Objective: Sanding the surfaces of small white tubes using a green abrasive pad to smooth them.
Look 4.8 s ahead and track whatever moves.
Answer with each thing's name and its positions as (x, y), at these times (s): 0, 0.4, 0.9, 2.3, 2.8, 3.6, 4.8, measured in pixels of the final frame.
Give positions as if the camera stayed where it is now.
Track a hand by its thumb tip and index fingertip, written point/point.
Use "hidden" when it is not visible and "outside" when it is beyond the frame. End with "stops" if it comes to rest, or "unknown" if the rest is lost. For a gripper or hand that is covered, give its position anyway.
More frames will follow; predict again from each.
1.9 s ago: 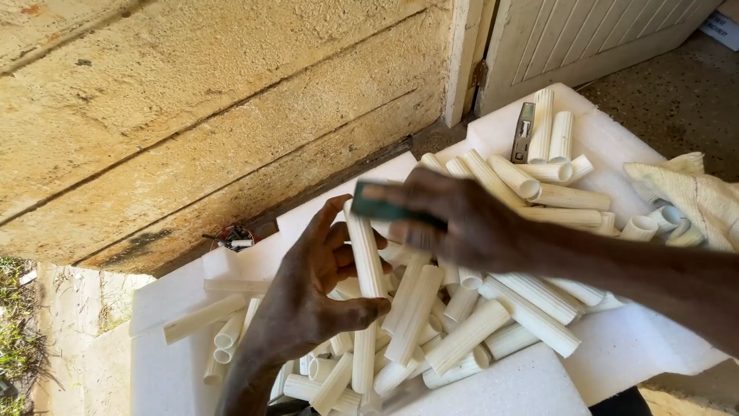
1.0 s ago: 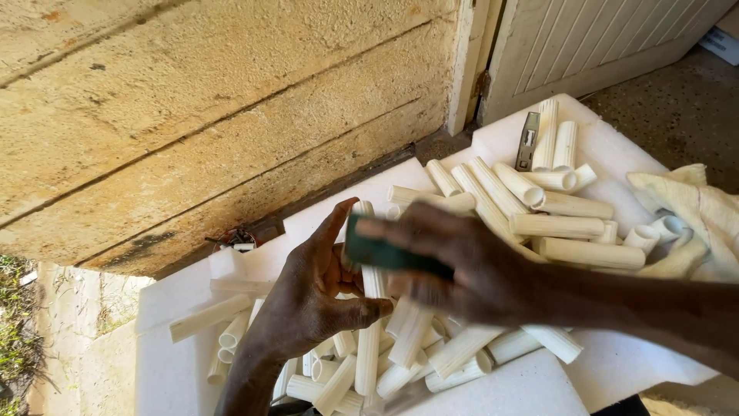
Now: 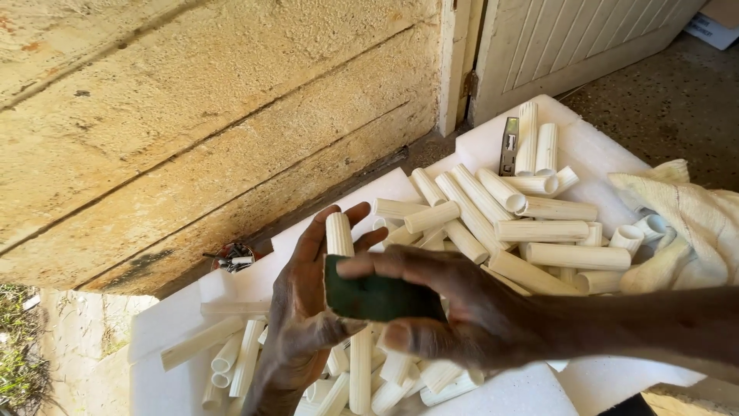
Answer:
green abrasive pad: (381, 295) (373, 246) (370, 324) (372, 241) (366, 288) (377, 231) (380, 238)
ribbed white tube: (342, 257) (344, 266) (342, 262) (354, 278) (345, 266) stops
left hand: (357, 324)/(339, 204) (351, 325)/(356, 211) (357, 330)/(333, 208) (366, 335)/(337, 214) (360, 330)/(345, 217) (347, 317)/(321, 201) (348, 317)/(326, 199)
right hand: (393, 336)/(345, 276) (373, 280)/(346, 224) (387, 365)/(337, 290) (377, 271)/(348, 218) (382, 323)/(338, 261) (377, 260)/(356, 206) (374, 277)/(349, 219)

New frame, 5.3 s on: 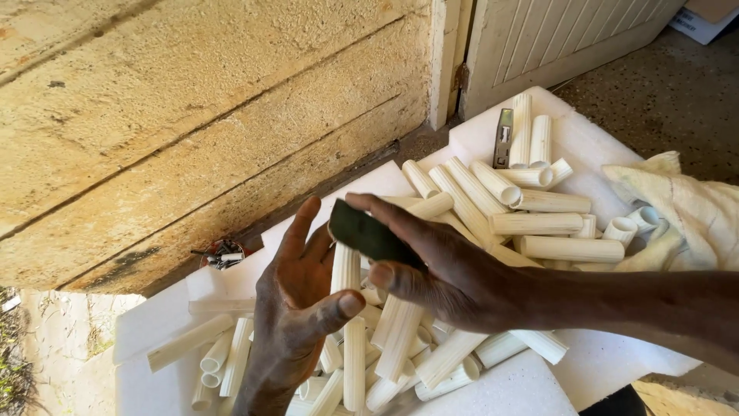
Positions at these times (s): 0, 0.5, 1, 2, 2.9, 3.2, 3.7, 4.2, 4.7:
green abrasive pad: (372, 236) (377, 229) (369, 263) (370, 292) (387, 218) (387, 210) (380, 221) (389, 180) (375, 215)
ribbed white tube: (345, 263) (347, 273) (330, 262) (343, 262) (342, 262) (303, 257) outside hidden hidden
left hand: (357, 301)/(323, 193) (369, 326)/(321, 194) (332, 310)/(318, 193) (362, 322)/(324, 206) (378, 312)/(307, 196) (311, 273)/(316, 223) outside outside outside
right hand: (375, 274)/(350, 199) (372, 260)/(346, 222) (377, 305)/(337, 230) (381, 328)/(333, 262) (384, 254)/(362, 203) (382, 243)/(363, 201) (384, 249)/(362, 208) (391, 202)/(376, 174) (379, 244)/(363, 204)

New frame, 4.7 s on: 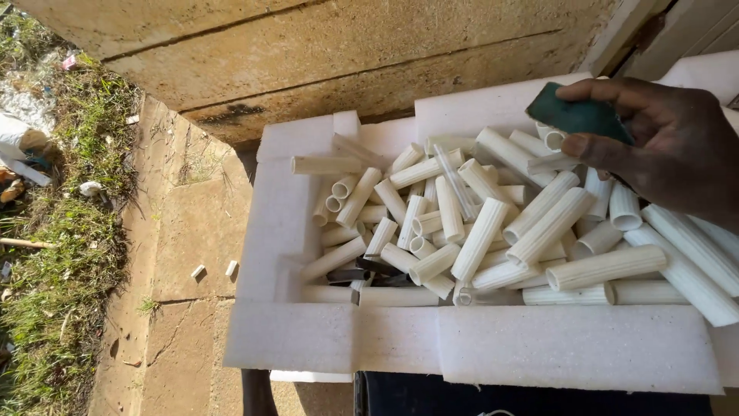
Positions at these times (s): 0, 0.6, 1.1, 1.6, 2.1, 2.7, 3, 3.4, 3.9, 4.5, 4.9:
green abrasive pad: (577, 116) (580, 141) (585, 148) (610, 102) (569, 143) (561, 177) (576, 112) (604, 86) (613, 111) (614, 120) (601, 170)
ribbed white tube: (335, 258) (350, 266) (365, 254) (511, 150) (528, 150) (538, 139) (568, 136) (670, 85) (612, 101) (629, 110) (585, 117)
left hand: (222, 331)/(232, 328) (335, 283)/(356, 252) (354, 272)/(343, 253) (512, 113)/(527, 100) (533, 101)/(551, 99) (529, 97)/(535, 94) (529, 101)/(585, 101) (662, 138)/(628, 69) (586, 162)/(571, 62) (601, 178)/(581, 79) (568, 190)/(555, 89)
right hand: (568, 147)/(563, 101) (569, 175)/(556, 123) (574, 181)/(557, 125) (632, 127)/(578, 83) (553, 190)/(555, 105) (569, 213)/(531, 140) (598, 137)/(553, 101) (641, 108)/(582, 78) (626, 143)/(576, 80) (629, 155)/(577, 88) (617, 195)/(562, 122)

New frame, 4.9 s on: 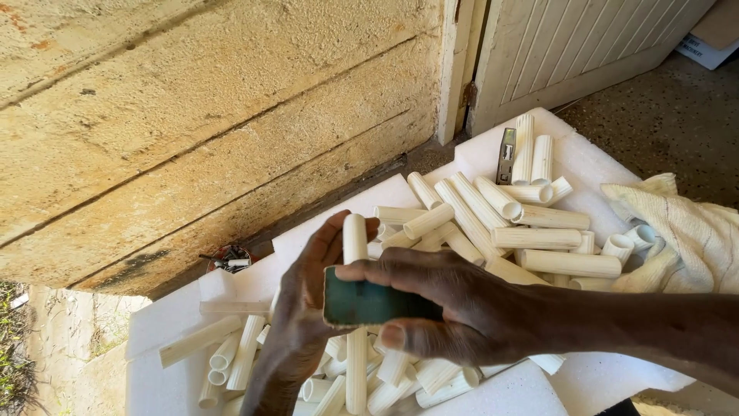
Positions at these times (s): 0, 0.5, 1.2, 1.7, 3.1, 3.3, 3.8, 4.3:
green abrasive pad: (376, 300) (382, 215) (378, 302) (376, 209) (376, 238) (364, 255) (376, 290) (368, 284)
left hand: (371, 314)/(352, 216) (374, 306)/(368, 207) (371, 325)/(355, 215) (367, 317)/(363, 212) (374, 323)/(359, 205) (380, 314)/(355, 210) (377, 329)/(356, 224) (370, 320)/(349, 222)
right hand: (386, 326)/(341, 263) (385, 251)/(358, 204) (384, 329)/(344, 270) (383, 244)/(361, 196) (386, 275)/(354, 230) (388, 282)/(346, 247) (383, 325)/(347, 280) (381, 305)/(342, 253)

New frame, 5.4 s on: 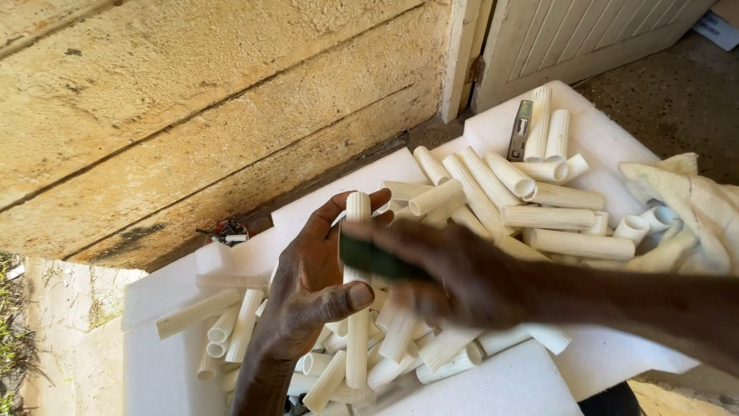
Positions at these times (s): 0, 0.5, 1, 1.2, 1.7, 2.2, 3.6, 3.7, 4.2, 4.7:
green abrasive pad: (381, 257) (384, 181) (392, 211) (397, 215) (388, 236) (383, 271) (392, 244) (392, 185) (387, 207) (390, 227)
ribbed white tube: (358, 240) (358, 241) (363, 237) (373, 236) (371, 241) (352, 232) (363, 243) (372, 246) (367, 238) (371, 237)
left hand: (360, 297)/(368, 194) (361, 295)/(375, 191) (365, 280)/(372, 183) (387, 285)/(392, 191) (389, 294)/(371, 197) (361, 287)/(351, 192) (380, 304)/(358, 187) (384, 307)/(366, 186) (380, 295)/(370, 179) (386, 285)/(375, 188)
right hand: (394, 277)/(352, 216) (399, 232)/(360, 175) (406, 217)/(360, 192) (409, 219)/(360, 196) (397, 277)/(357, 222) (392, 292)/(350, 218) (398, 278)/(364, 218) (402, 228)/(376, 177) (413, 243)/(366, 192) (403, 267)/(365, 214)

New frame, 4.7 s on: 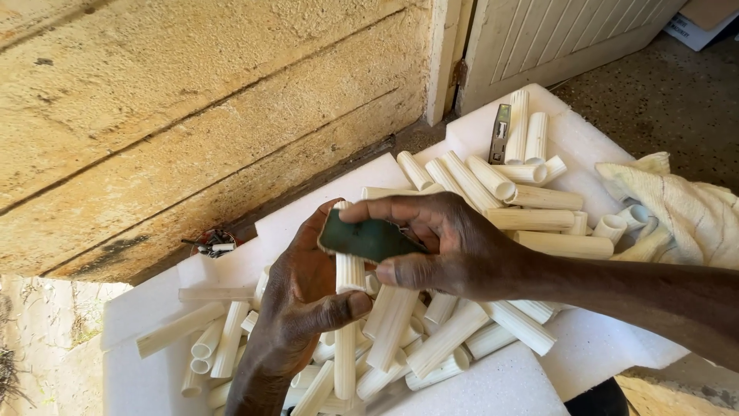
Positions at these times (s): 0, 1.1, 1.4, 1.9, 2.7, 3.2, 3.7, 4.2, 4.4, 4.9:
green abrasive pad: (367, 238) (379, 205) (375, 210) (382, 224) (384, 227) (371, 268) (393, 228) (361, 234) (369, 254) (384, 217)
ribbed white tube: (349, 250) (370, 247) (370, 254) (343, 251) (339, 244) (349, 248) (347, 242) (354, 250) (352, 255) (359, 260)
left hand: (363, 299)/(352, 199) (388, 306)/(366, 184) (397, 308)/(371, 198) (357, 307)/(337, 200) (349, 301)/(348, 196) (359, 314)/(369, 202) (360, 299)/(362, 196) (373, 301)/(344, 196) (364, 314)/(348, 202) (375, 313)/(350, 205)
right hand: (381, 278)/(343, 225) (376, 243)/(357, 199) (371, 252)/(358, 204) (380, 275)/(348, 215) (383, 257)/(345, 206) (384, 292)/(335, 229) (392, 213)/(357, 233) (381, 251)/(343, 223) (372, 286)/(339, 233) (381, 255)/(352, 206)

